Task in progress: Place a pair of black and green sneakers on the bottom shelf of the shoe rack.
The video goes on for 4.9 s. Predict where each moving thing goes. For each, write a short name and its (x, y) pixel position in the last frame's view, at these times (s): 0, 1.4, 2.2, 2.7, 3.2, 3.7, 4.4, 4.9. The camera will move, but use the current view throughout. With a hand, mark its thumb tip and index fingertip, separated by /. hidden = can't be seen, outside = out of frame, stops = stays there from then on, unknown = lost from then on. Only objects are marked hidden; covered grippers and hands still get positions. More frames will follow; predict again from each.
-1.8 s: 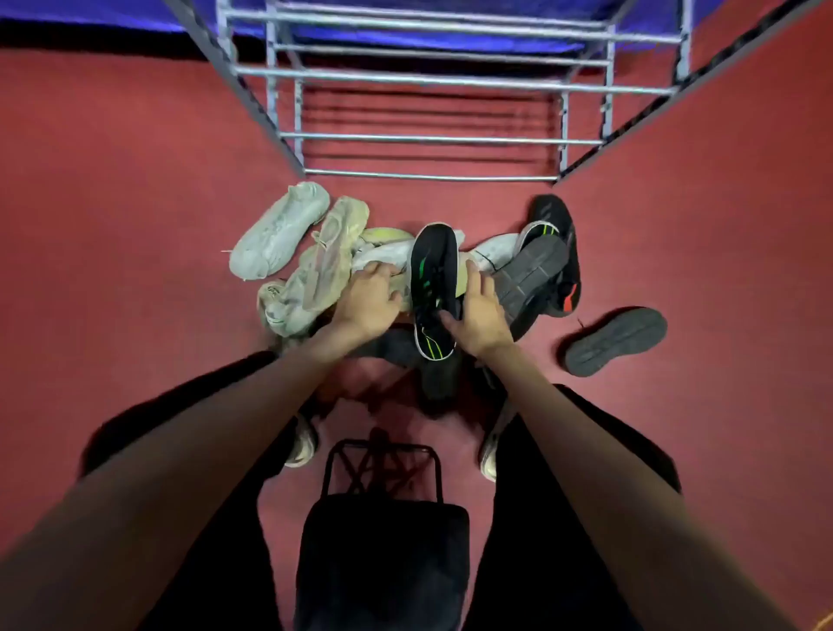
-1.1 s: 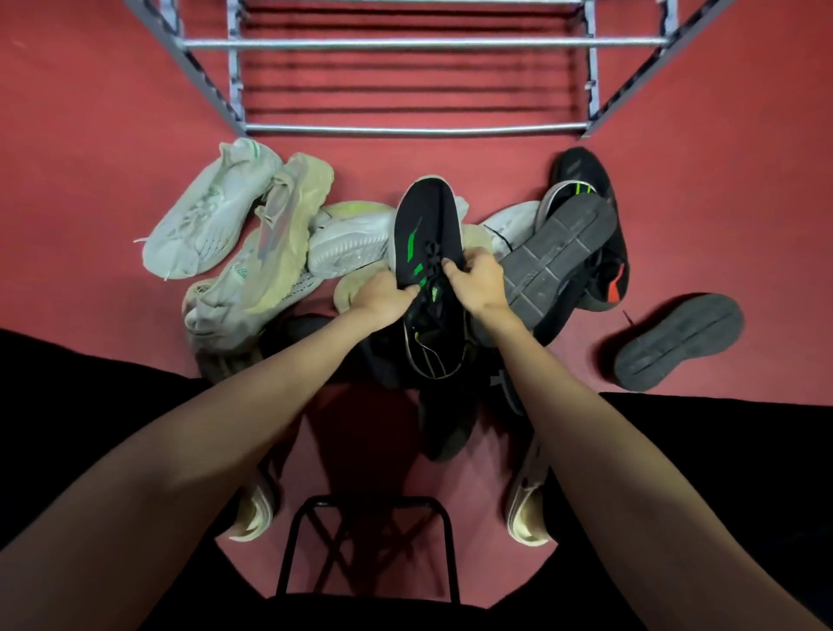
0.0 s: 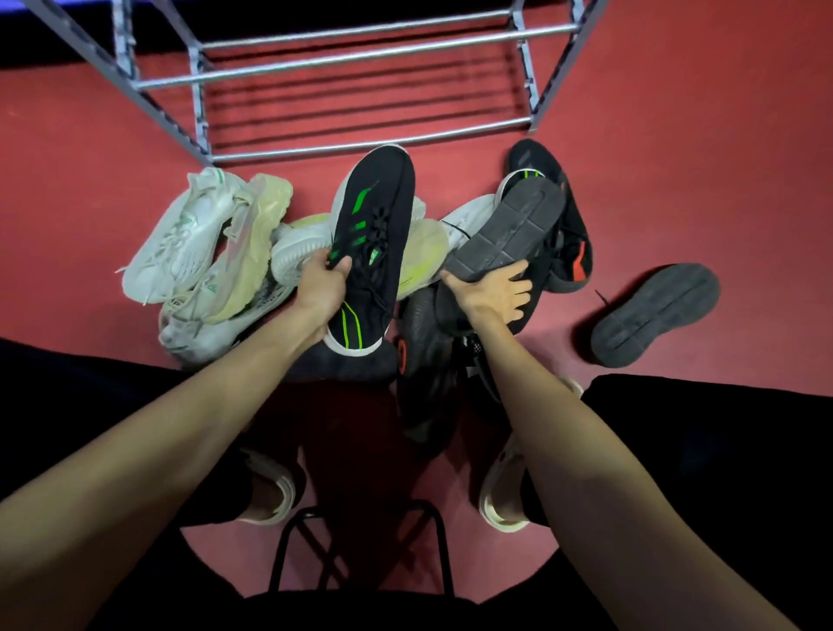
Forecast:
black and green sneaker: (371, 247) (362, 233) (395, 231) (371, 236) (279, 223) (272, 234) (267, 258) (227, 187)
black and green sneaker: (521, 185) (524, 236) (519, 244) (520, 179) (527, 234) (435, 225) (397, 237) (378, 141)
black sneaker with orange marks: (505, 241) (420, 255) stops
left hand: (347, 260)/(349, 256) (333, 242)/(345, 241) (365, 234)/(374, 234) (341, 236)/(350, 237) (252, 238)/(263, 227) (241, 249)/(256, 235) (252, 274)/(256, 254) (202, 188)/(215, 178)
right hand: (439, 272)/(525, 267) (530, 263)/(550, 247) (499, 209)/(537, 212) (514, 191)/(553, 179) (534, 246)/(528, 254) (448, 244)/(433, 272) (415, 286)/(419, 293) (399, 193)/(390, 199)

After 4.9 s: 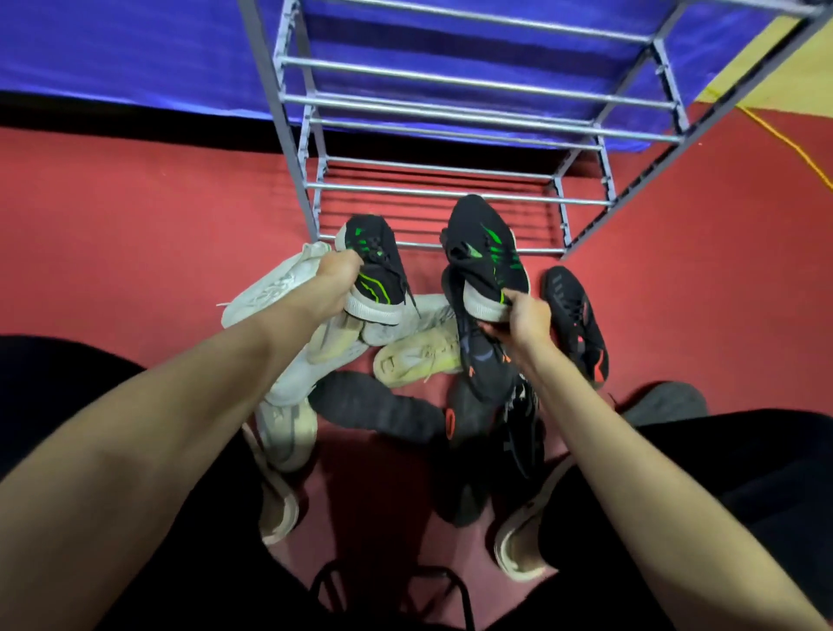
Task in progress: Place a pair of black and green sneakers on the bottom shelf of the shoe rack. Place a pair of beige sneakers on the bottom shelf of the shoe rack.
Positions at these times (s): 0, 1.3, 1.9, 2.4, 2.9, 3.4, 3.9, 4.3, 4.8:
black and green sneaker: (374, 267) (359, 204) (351, 194) stops
black and green sneaker: (485, 256) (412, 199) (403, 199) stops
beige sneaker with pink stripe: (333, 338) (333, 338) (333, 338) (333, 338) (333, 338) (344, 306) (340, 309) (360, 296) (362, 328)
left hand: (357, 265)/(365, 259) (340, 215)/(343, 222) (376, 230)/(333, 212) (372, 249)/(342, 226) (360, 246)/(339, 224) (306, 322)/(298, 333) (325, 337)/(317, 334) (280, 261)/(290, 259) (306, 263)/(318, 261)
right hand: (498, 293)/(491, 296) (422, 229)/(426, 231) (394, 240)/(425, 233) (380, 235)/(411, 232) (416, 260)/(420, 245) (405, 316)/(406, 295) (432, 379)/(435, 364) (429, 323)/(459, 293) (376, 365)/(399, 329)

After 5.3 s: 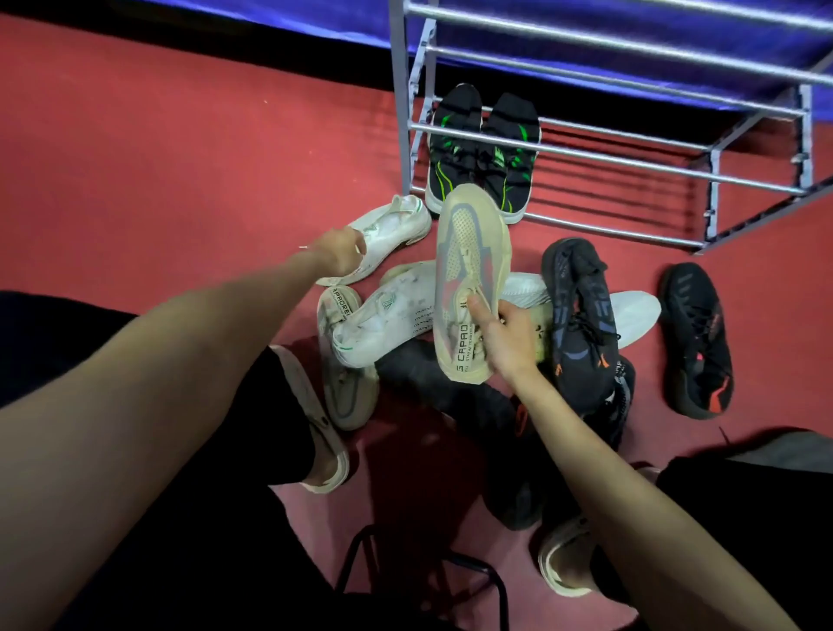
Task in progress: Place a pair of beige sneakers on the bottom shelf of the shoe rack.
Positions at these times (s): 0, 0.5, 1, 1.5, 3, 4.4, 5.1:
beige sneaker with pink stripe: (470, 281) (503, 291) (531, 287) (515, 293) (515, 323) (741, 255) (706, 195)
beige sneaker with pink stripe: (346, 360) (346, 360) (346, 360) (346, 360) (340, 340) (647, 218) (647, 182)
white sneaker with green trim: (388, 316) (404, 311) (400, 304) (410, 271) (406, 241) stops
left hand: (356, 256)/(361, 255) (400, 327)/(372, 318) (398, 318)/(374, 331) (388, 291)/(386, 295) (337, 342)/(329, 308) (662, 214)/(620, 228) (640, 208)/(652, 209)
right hand: (469, 295)/(468, 319) (502, 304)/(504, 331) (531, 302)/(528, 329) (516, 309)/(517, 339) (516, 332)/(506, 349) (732, 271)/(731, 275) (693, 222)/(694, 214)

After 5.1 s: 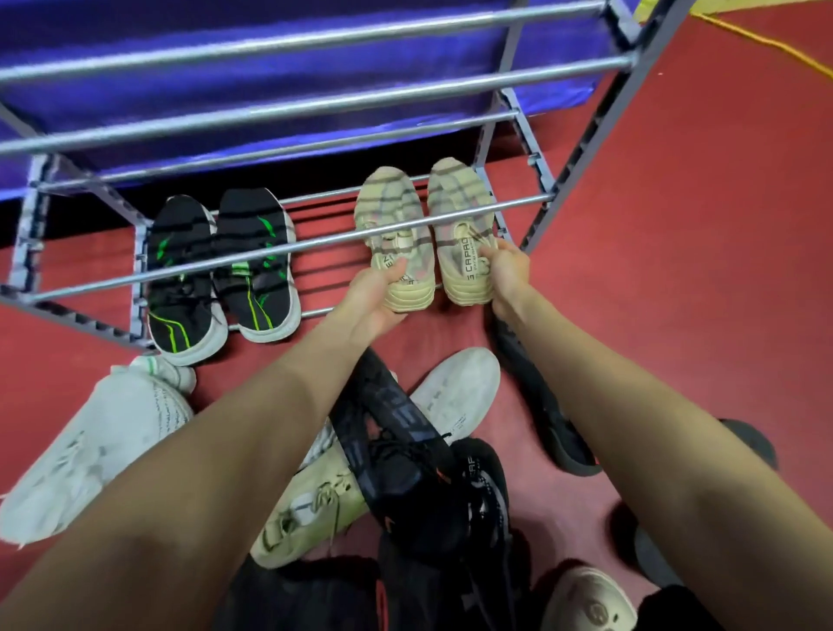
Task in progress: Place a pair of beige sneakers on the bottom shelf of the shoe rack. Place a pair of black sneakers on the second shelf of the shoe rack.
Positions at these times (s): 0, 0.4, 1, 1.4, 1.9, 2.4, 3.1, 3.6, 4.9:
black sneaker with orange marks: (397, 455) (397, 455) (397, 455) (397, 455) (397, 455) (397, 455) (388, 451) (396, 505) (271, 538)
beige sneaker with pink stripe: (396, 238) (407, 251) (412, 262) (409, 230) stops
black sneaker with red heel tab: (419, 585) (419, 585) (419, 585) (419, 585) (419, 585) (419, 585) (419, 585) (419, 585) (423, 616)
left hand: (409, 266)/(420, 263) (411, 266)/(424, 275) (414, 306)/(418, 291) (415, 285)/(401, 271) (448, 291)/(416, 272) (423, 310)/(418, 301) (353, 421)/(338, 364) (325, 500)/(295, 445) (196, 544)/(189, 579)
right hand: (478, 255)/(471, 248) (475, 238)/(477, 232) (486, 290)/(481, 259) (491, 284)/(495, 271) (487, 284)/(496, 266) (490, 307)/(489, 258) (430, 515)/(462, 481) (477, 557)/(486, 545) (373, 597)/(424, 520)

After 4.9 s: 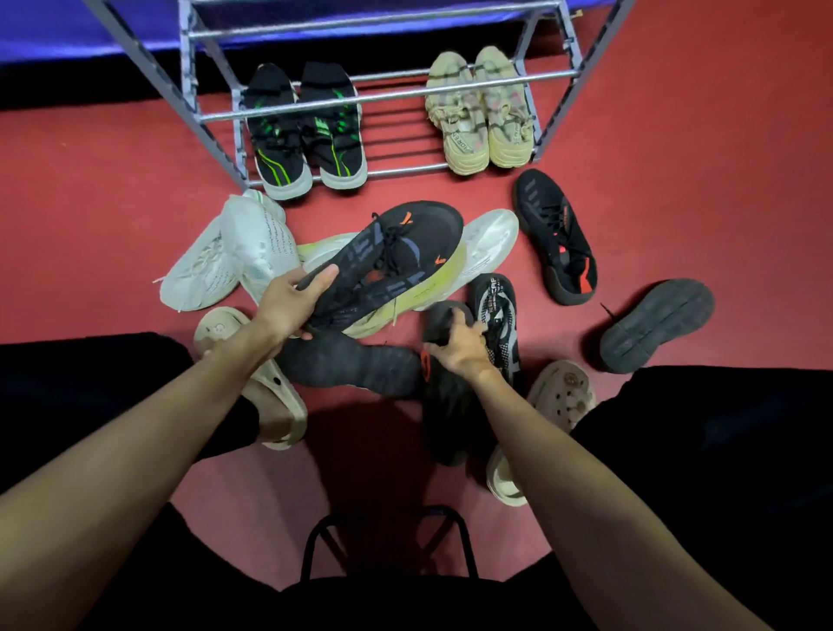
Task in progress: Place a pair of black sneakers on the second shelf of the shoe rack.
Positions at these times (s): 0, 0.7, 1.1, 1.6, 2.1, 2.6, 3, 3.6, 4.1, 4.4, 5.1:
black sneaker with orange marks: (381, 263) (371, 261) (378, 227) (394, 253) (535, 268) (528, 275) (515, 267) (430, 203) (274, 118) (253, 71) (232, 55)
black sneaker with orange marks: (656, 324) (656, 324) (656, 324) (656, 324) (655, 317) (653, 324) (621, 300) (528, 230) (390, 125) (347, 68) (310, 46)
black sneaker with red heel tab: (448, 381) (458, 384) (503, 251) (461, 316) stops
left hand: (335, 265)/(327, 290) (328, 263)/(329, 292) (340, 232)/(351, 262) (357, 252)/(363, 278) (507, 265)/(492, 294) (505, 270)/(491, 296) (487, 262)/(481, 287) (385, 205)/(391, 240) (243, 123)/(265, 157) (252, 105)/(260, 111) (220, 87)/(227, 100)
right hand: (422, 346)/(456, 313) (439, 353)/(472, 296) (497, 291)/(560, 235) (483, 363)/(484, 351) (588, 327)/(645, 337) (620, 336)/(626, 332) (600, 344)/(614, 343) (549, 272)/(560, 265) (399, 174)/(403, 162) (362, 114)/(353, 102) (323, 80)/(315, 67)

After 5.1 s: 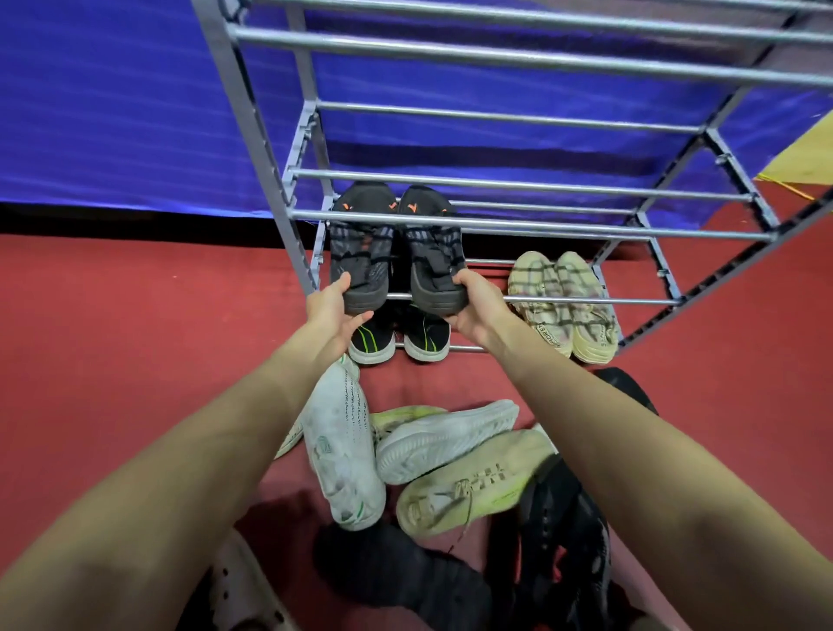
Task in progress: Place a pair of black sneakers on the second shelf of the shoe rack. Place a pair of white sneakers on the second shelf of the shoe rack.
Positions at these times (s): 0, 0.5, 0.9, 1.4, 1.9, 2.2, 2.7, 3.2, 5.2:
black sneaker with orange marks: (433, 250) (433, 253) (428, 250) (413, 251) stops
white sneaker with green trim: (342, 445) (342, 445) (342, 445) (342, 445) (342, 445) (339, 435) (339, 436) (339, 433) (395, 402)
white sneaker with green trim: (290, 437) (290, 437) (290, 437) (290, 437) (290, 437) (290, 437) (290, 437) (290, 437) (271, 394)
plain white sneaker: (445, 441) (445, 441) (445, 441) (445, 441) (445, 441) (445, 441) (449, 437) (470, 463) (461, 459)
left hand: (352, 277)/(349, 283) (354, 302)/(349, 301) (341, 304)/(341, 307) (344, 298)/(341, 313) (340, 383)/(340, 384) (362, 455)/(336, 431) (344, 494)/(340, 481) (349, 487)/(339, 465) (239, 433)/(208, 453)
right hand: (449, 286)/(442, 272) (454, 303)/(460, 308) (448, 301)/(454, 303) (417, 304)/(419, 308) (473, 370)/(487, 371) (509, 482)/(519, 463) (414, 471)/(403, 420) (479, 552)/(460, 511) (396, 490)/(438, 431)

